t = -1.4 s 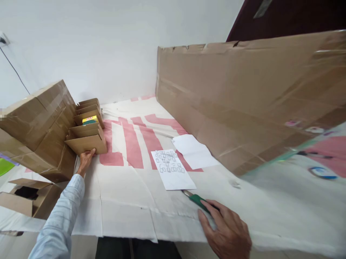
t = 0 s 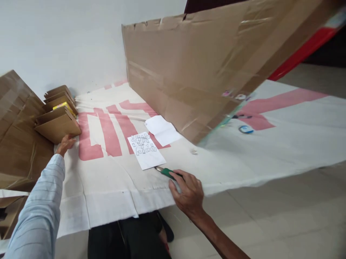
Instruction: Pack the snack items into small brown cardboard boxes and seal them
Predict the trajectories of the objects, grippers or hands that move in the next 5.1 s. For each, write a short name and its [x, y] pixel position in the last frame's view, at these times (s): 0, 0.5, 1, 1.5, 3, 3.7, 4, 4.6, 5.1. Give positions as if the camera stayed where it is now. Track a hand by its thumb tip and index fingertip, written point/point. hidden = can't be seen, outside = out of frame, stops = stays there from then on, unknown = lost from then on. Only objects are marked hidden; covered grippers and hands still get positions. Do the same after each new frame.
small open-topped brown cardboard box: hidden [60, 127] [58, 137] stops
small brown cardboard box with white label: [10, 214] [10, 214] [10, 214] [10, 214] [23, 228] [88, 204] [98, 196] [94, 211] [97, 212]
right hand: [173, 179]/[168, 173] [167, 177]/[161, 171] [148, 171]/[146, 167] [105, 238]/[100, 220] [102, 256]/[101, 247] [99, 209]/[102, 192] [117, 195]/[117, 190] [93, 231]/[89, 222] [72, 230]/[73, 234]

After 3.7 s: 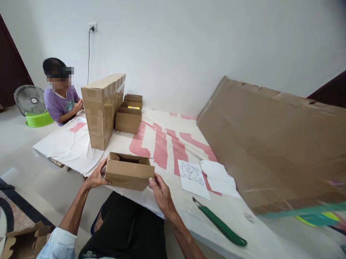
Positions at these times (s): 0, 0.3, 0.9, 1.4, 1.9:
small brown cardboard box with white label: [129, 172] [141, 173] [147, 174] [147, 178] [148, 177]
left hand: [112, 184]/[111, 157] [123, 189]/[118, 157] [133, 193]/[130, 160] [142, 196]/[138, 162] [143, 197]/[140, 162]
right hand: [151, 177]/[149, 171] [166, 179]/[159, 179] [175, 173]/[171, 169] [142, 169]/[142, 172] [143, 168]/[143, 173]

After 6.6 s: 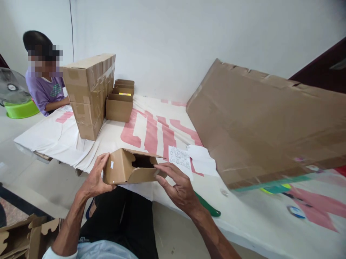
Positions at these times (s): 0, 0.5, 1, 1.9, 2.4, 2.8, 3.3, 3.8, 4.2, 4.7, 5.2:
small brown cardboard box with white label: [132, 168] [132, 169] [140, 172] [143, 173] [144, 175] [144, 175] [143, 177] stops
left hand: [112, 185]/[110, 152] [125, 188]/[121, 153] [133, 188]/[129, 156] [135, 189]/[131, 159] [137, 189]/[134, 159] [136, 190]/[132, 160] [136, 192]/[133, 161] [135, 192]/[133, 161] [136, 192]/[134, 162] stops
right hand: [157, 174]/[152, 166] [132, 166]/[128, 171] [138, 166]/[136, 174] [139, 169]/[137, 175] [142, 168]/[140, 173] [139, 169]/[138, 174] [144, 171]/[141, 175] [144, 171]/[141, 176] [145, 172]/[142, 178] [148, 173]/[142, 176] [145, 175]/[140, 176]

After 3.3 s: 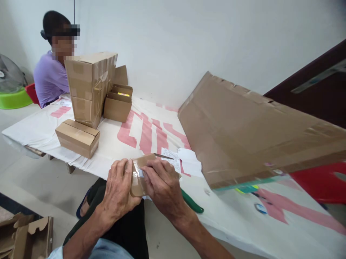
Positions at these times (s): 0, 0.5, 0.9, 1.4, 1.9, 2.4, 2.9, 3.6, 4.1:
right hand: [146, 169]/[142, 173] [145, 169]/[141, 174] [146, 170]/[142, 176] [149, 171]/[143, 174] [146, 173]/[141, 174] [146, 172]/[143, 176] [146, 170]/[146, 180] [144, 170]/[142, 177] [151, 174]/[146, 178]

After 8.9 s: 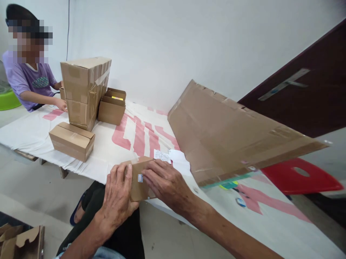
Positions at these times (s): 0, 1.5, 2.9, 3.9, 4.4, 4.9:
right hand: [146, 171]/[145, 180] [144, 174]/[145, 183] [149, 179]/[148, 187] [151, 176]/[149, 185] [149, 177]/[149, 186] [148, 176]/[149, 186]

